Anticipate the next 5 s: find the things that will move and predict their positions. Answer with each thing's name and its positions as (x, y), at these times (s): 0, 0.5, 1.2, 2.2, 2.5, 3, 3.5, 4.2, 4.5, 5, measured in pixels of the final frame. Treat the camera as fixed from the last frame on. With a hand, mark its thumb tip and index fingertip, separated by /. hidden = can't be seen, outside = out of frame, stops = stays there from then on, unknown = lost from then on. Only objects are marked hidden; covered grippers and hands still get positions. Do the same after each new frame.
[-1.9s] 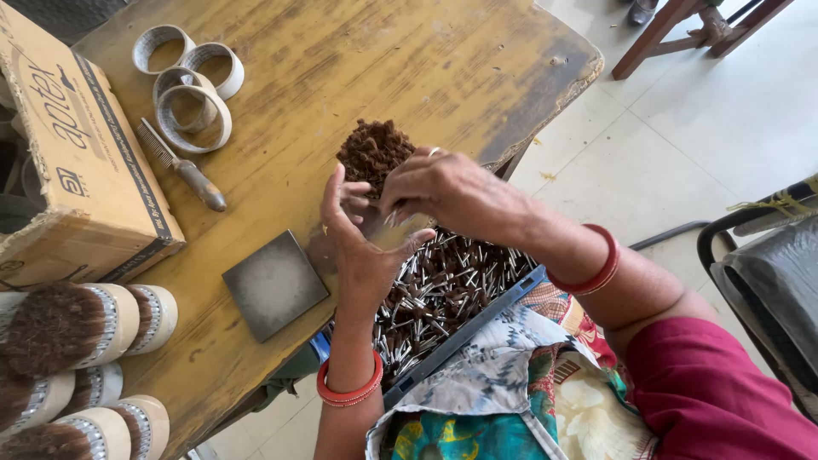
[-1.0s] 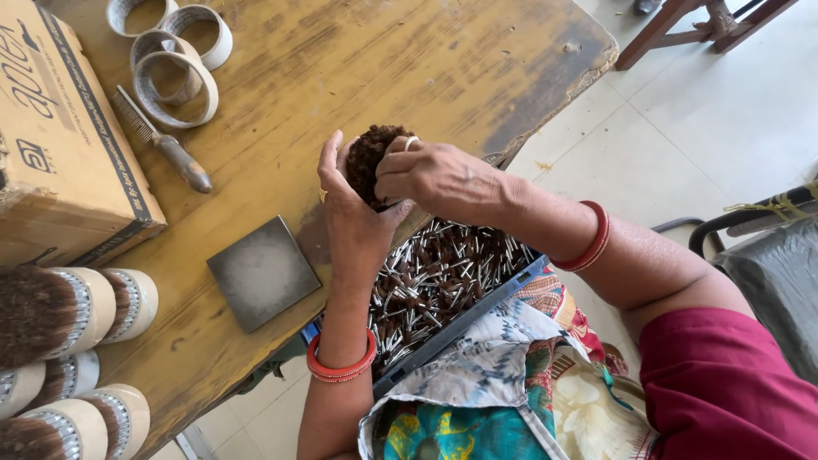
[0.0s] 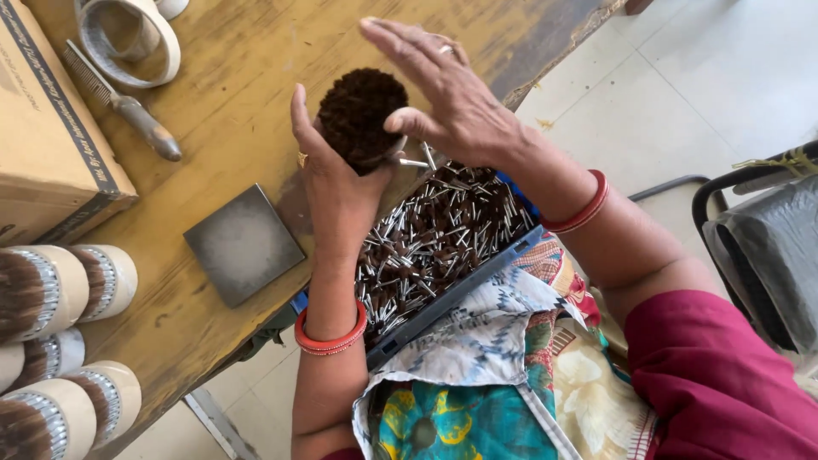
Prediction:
bunch of metal-ferruled brush tips: hidden hidden hidden (428, 219) (433, 223) (443, 235) (433, 229) (419, 221) (422, 218) (414, 221)
left hand: (401, 150)/(291, 86) (391, 252)/(390, 225) (468, 281)/(445, 198) (440, 218)/(436, 207) (459, 237)/(451, 211) (461, 249)/(444, 210) (440, 218)/(444, 211) (432, 220)/(427, 221) (443, 246)/(444, 222) (430, 220)/(427, 229)
right hand: (391, 132)/(373, 24) (445, 222)/(447, 197) (489, 268)/(505, 259) (440, 229)/(438, 196) (454, 215)/(445, 206) (448, 238)/(438, 222) (447, 222)/(444, 209) (442, 228)/(439, 213) (447, 237)/(431, 222) (438, 231)/(434, 214)

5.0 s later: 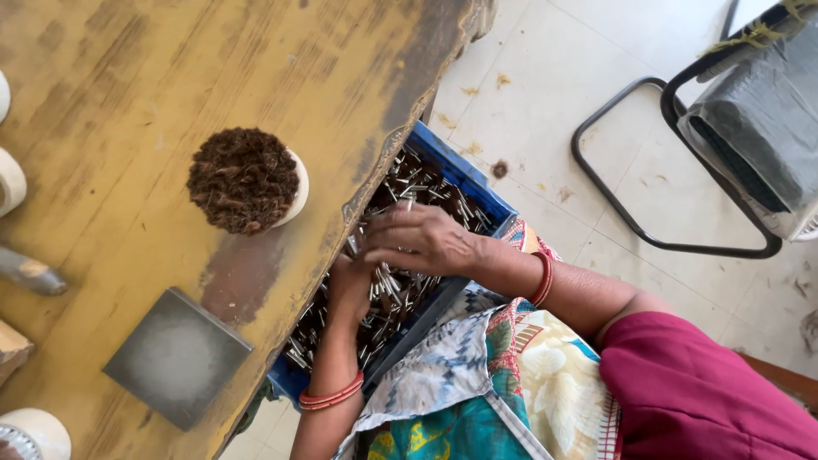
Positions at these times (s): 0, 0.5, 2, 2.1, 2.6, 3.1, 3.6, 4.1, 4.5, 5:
bunch of metal-ferruled brush tips: (355, 243) (366, 243) (381, 240) (374, 236) (361, 245) (367, 241) (369, 254) (370, 250) (379, 257) (362, 265)
left hand: (370, 239)/(372, 245) (383, 237)/(383, 230) (399, 241)/(382, 221) (400, 251)/(391, 226) (364, 234)/(373, 224) (386, 240)/(367, 216) (400, 261)/(388, 216) (392, 240)/(380, 219) (366, 237)/(374, 215) (339, 234)/(363, 220)
right hand: (376, 265)/(365, 248) (397, 233)/(378, 228) (382, 256)/(366, 216) (393, 269)/(361, 267) (375, 264)/(362, 249) (386, 242)/(373, 236) (382, 299)/(346, 243) (384, 255)/(358, 240) (392, 246)/(370, 237) (392, 279)/(367, 277)

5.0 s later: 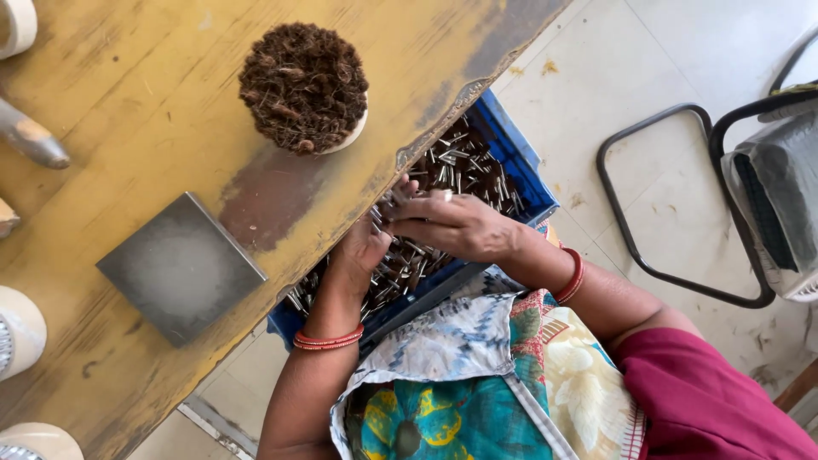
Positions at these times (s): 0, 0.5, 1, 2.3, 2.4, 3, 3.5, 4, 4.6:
bunch of metal-ferruled brush tips: (387, 215) (401, 198) (397, 216) (392, 196) (397, 194) (400, 212) (402, 203) stops
left hand: (368, 178)/(395, 171) (421, 204)/(421, 188) (403, 179)/(411, 173) (417, 204)/(417, 183) (406, 190)/(391, 172) (400, 188)/(396, 168) (425, 206)/(415, 169) (428, 210)/(429, 188) (422, 195)/(412, 170)
right hand: (420, 236)/(397, 227) (416, 197)/(418, 157) (408, 217)/(402, 205) (413, 208)/(404, 195) (415, 218)/(404, 204) (416, 206)/(408, 193) (421, 195)/(418, 181) (409, 244)/(396, 167) (435, 183)/(428, 173)

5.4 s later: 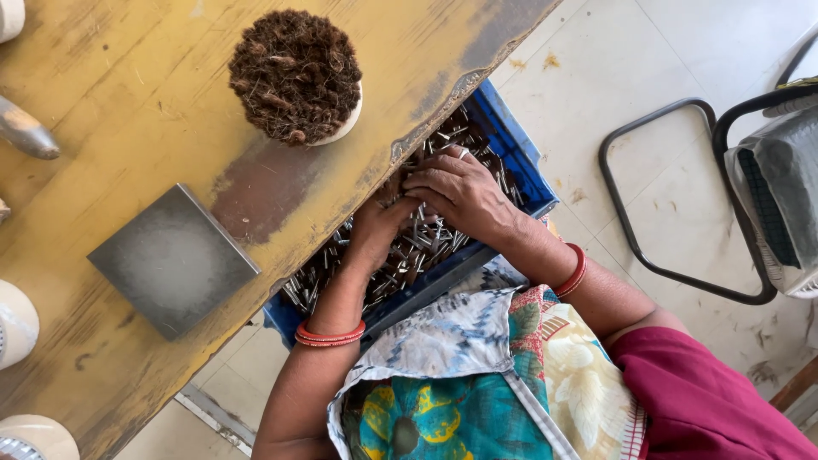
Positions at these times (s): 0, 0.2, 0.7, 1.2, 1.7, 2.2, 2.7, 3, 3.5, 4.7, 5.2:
bunch of metal-ferruled brush tips: (395, 194) (393, 194) (398, 194) (399, 202) (402, 202) (406, 195) (400, 196) (397, 193) (393, 212) (420, 197) (424, 198)
left hand: (417, 200)/(416, 171) (416, 198)/(415, 171) (398, 176)/(401, 167) (395, 183)/(390, 167) (395, 183)/(395, 162) (428, 209)/(420, 173) (422, 200)/(427, 177) (412, 200)/(410, 183) (397, 183)/(396, 166) (442, 209)/(412, 141) (444, 206)/(411, 134)
right hand: (416, 195)/(410, 181) (415, 201)/(411, 189) (418, 205)/(405, 200) (410, 224)/(390, 216) (415, 224)/(398, 227) (412, 218)/(406, 172) (422, 189)/(412, 170) (405, 223)/(393, 201) (406, 217)/(403, 200) (416, 176)/(415, 169) (415, 180)/(412, 174)

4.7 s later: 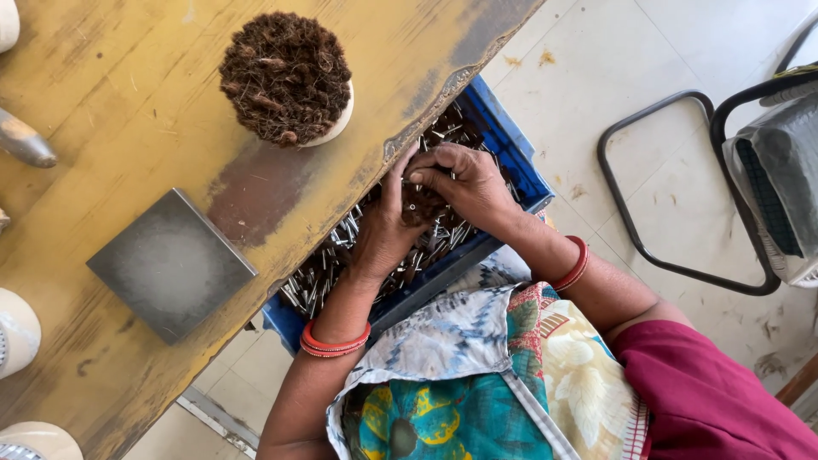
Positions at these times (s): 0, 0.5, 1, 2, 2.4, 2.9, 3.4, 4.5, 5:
white ring holder packed with brown bristles: (288, 80) (288, 80) (288, 80) (288, 80) (288, 80) (288, 80) (288, 80) (315, 29) (303, 25)
bunch of metal-ferruled brush tips: (419, 199) (423, 200) (391, 201) (410, 188) (410, 187) (454, 103) outside stops
left hand: (442, 211)/(410, 144) (443, 208)/(408, 137) (394, 177)/(393, 160) (427, 192)/(397, 161) (436, 214)/(416, 152) (472, 92)/(439, 85) (451, 104)/outside (369, 102)/outside (357, 91)/outside
right hand: (415, 178)/(414, 171) (415, 182)/(411, 176) (406, 218)/(398, 199) (422, 217)/(411, 170) (427, 191)/(420, 166) (429, 182)/(422, 161) (435, 176)/(434, 167) (346, 72)/(309, 55) (338, 82)/(319, 53)

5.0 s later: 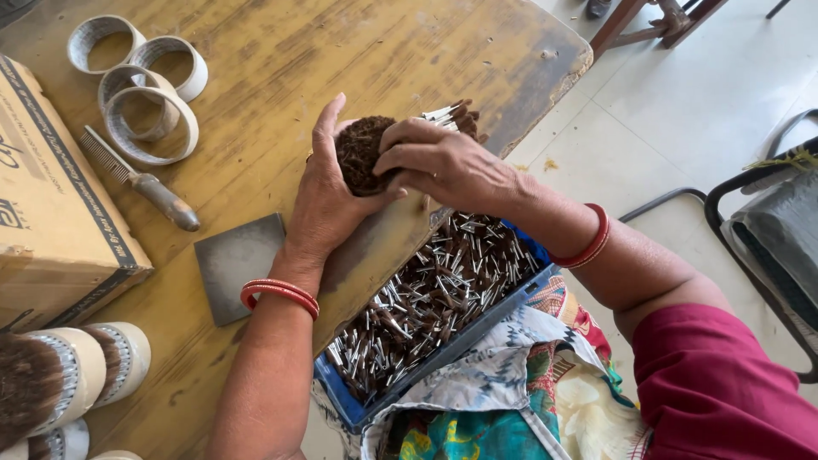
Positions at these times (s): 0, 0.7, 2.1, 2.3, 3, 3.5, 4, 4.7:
bunch of metal-ferruled brush tips: (450, 121) (450, 121) (450, 121) (450, 121) (439, 88) (370, 155) (392, 160) hidden
left hand: (403, 193)/(337, 95) (412, 194)/(332, 97) (398, 191)/(303, 101) (392, 193)/(302, 106) (387, 172)/(312, 99) (365, 160)/(356, 147) (330, 149)/(341, 143) (396, 205)/(332, 99)
right hand: (392, 188)/(380, 171) (393, 160)/(394, 150) (366, 231)/(342, 134) (432, 126)/(411, 80) (439, 92)/(444, 95) (382, 163)/(375, 142) (403, 150)/(387, 139) (405, 197)/(378, 186)

